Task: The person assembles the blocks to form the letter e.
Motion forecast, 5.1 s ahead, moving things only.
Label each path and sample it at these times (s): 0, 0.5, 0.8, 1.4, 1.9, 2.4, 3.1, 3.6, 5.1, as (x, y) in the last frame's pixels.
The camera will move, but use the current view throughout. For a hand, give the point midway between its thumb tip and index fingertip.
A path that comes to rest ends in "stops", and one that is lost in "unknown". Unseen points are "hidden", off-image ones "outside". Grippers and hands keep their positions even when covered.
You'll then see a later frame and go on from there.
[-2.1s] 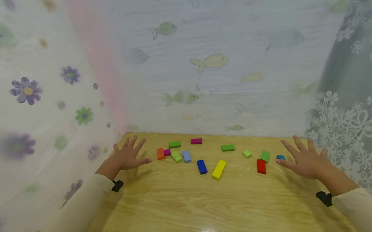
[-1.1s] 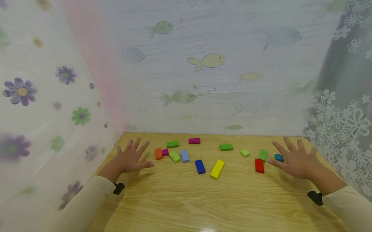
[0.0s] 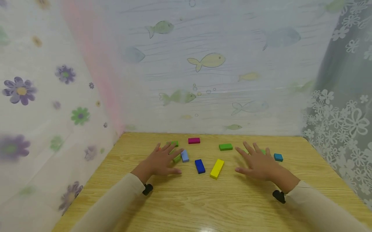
left hand: (180, 160) (191, 162) (196, 164) (197, 167) (194, 166) (194, 173) stops
right hand: (233, 158) (220, 161) (216, 163) (218, 167) (220, 168) (222, 171) (221, 174) (221, 174) (228, 165)

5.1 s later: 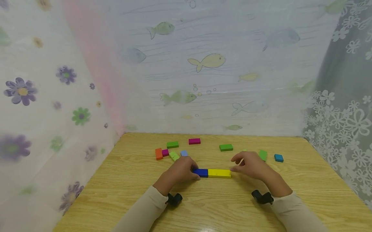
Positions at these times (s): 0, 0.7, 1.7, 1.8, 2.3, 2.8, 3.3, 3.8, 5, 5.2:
green block: (263, 155) hidden (263, 153) (263, 153) (262, 153) (260, 153) (258, 152) (254, 151) (236, 158) (234, 161)
right hand: (229, 165) (254, 156) (261, 160) (261, 160) (261, 156) (260, 156) (258, 155) (253, 153) (235, 161) (233, 163)

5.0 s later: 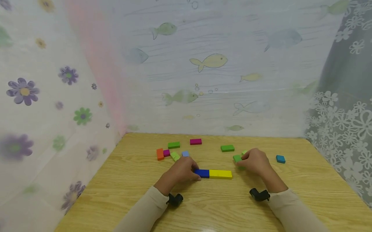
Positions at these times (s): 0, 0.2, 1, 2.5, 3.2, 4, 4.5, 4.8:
green block: (238, 159) (235, 162) (232, 165) stops
right hand: (237, 162) (235, 164) (231, 167) (229, 167) (229, 167) (233, 162) (244, 159) (250, 159)

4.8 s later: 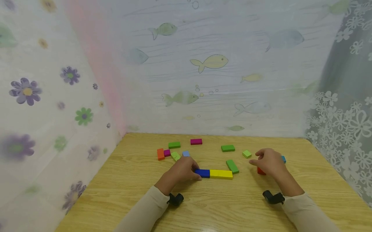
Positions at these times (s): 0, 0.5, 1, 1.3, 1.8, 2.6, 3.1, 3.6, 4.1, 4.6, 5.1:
red block: (260, 171) (262, 168) (262, 168) (262, 167) (262, 167) (258, 162) (251, 159) (242, 155) (234, 153) (227, 153) (224, 154)
right hand: (250, 158) (257, 160) (259, 162) (259, 163) (259, 162) (253, 157) (247, 155) (238, 153) (229, 152) (224, 151) (220, 152)

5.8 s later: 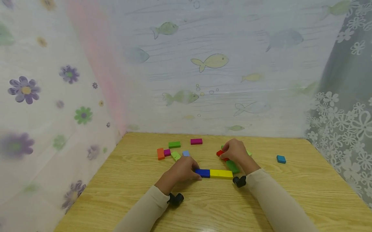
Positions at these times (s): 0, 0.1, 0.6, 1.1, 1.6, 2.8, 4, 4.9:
left hand: (198, 175) (198, 175) (198, 175) (198, 175) (198, 175) (198, 175) (201, 174) (220, 147)
right hand: (219, 154) (219, 154) (218, 155) (221, 158) (223, 160) (229, 160) (231, 166) (231, 165)

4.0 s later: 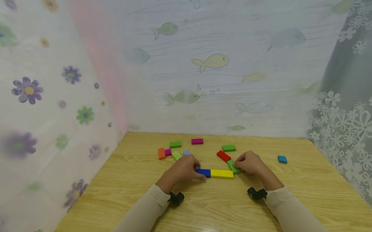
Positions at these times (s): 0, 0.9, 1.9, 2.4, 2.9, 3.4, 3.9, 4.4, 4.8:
green block: (229, 148) (229, 148) (231, 144) (222, 142) (214, 146) (212, 148) stops
left hand: (201, 174) (221, 147) (223, 146) (216, 144) (208, 145) (208, 147) (207, 148) stops

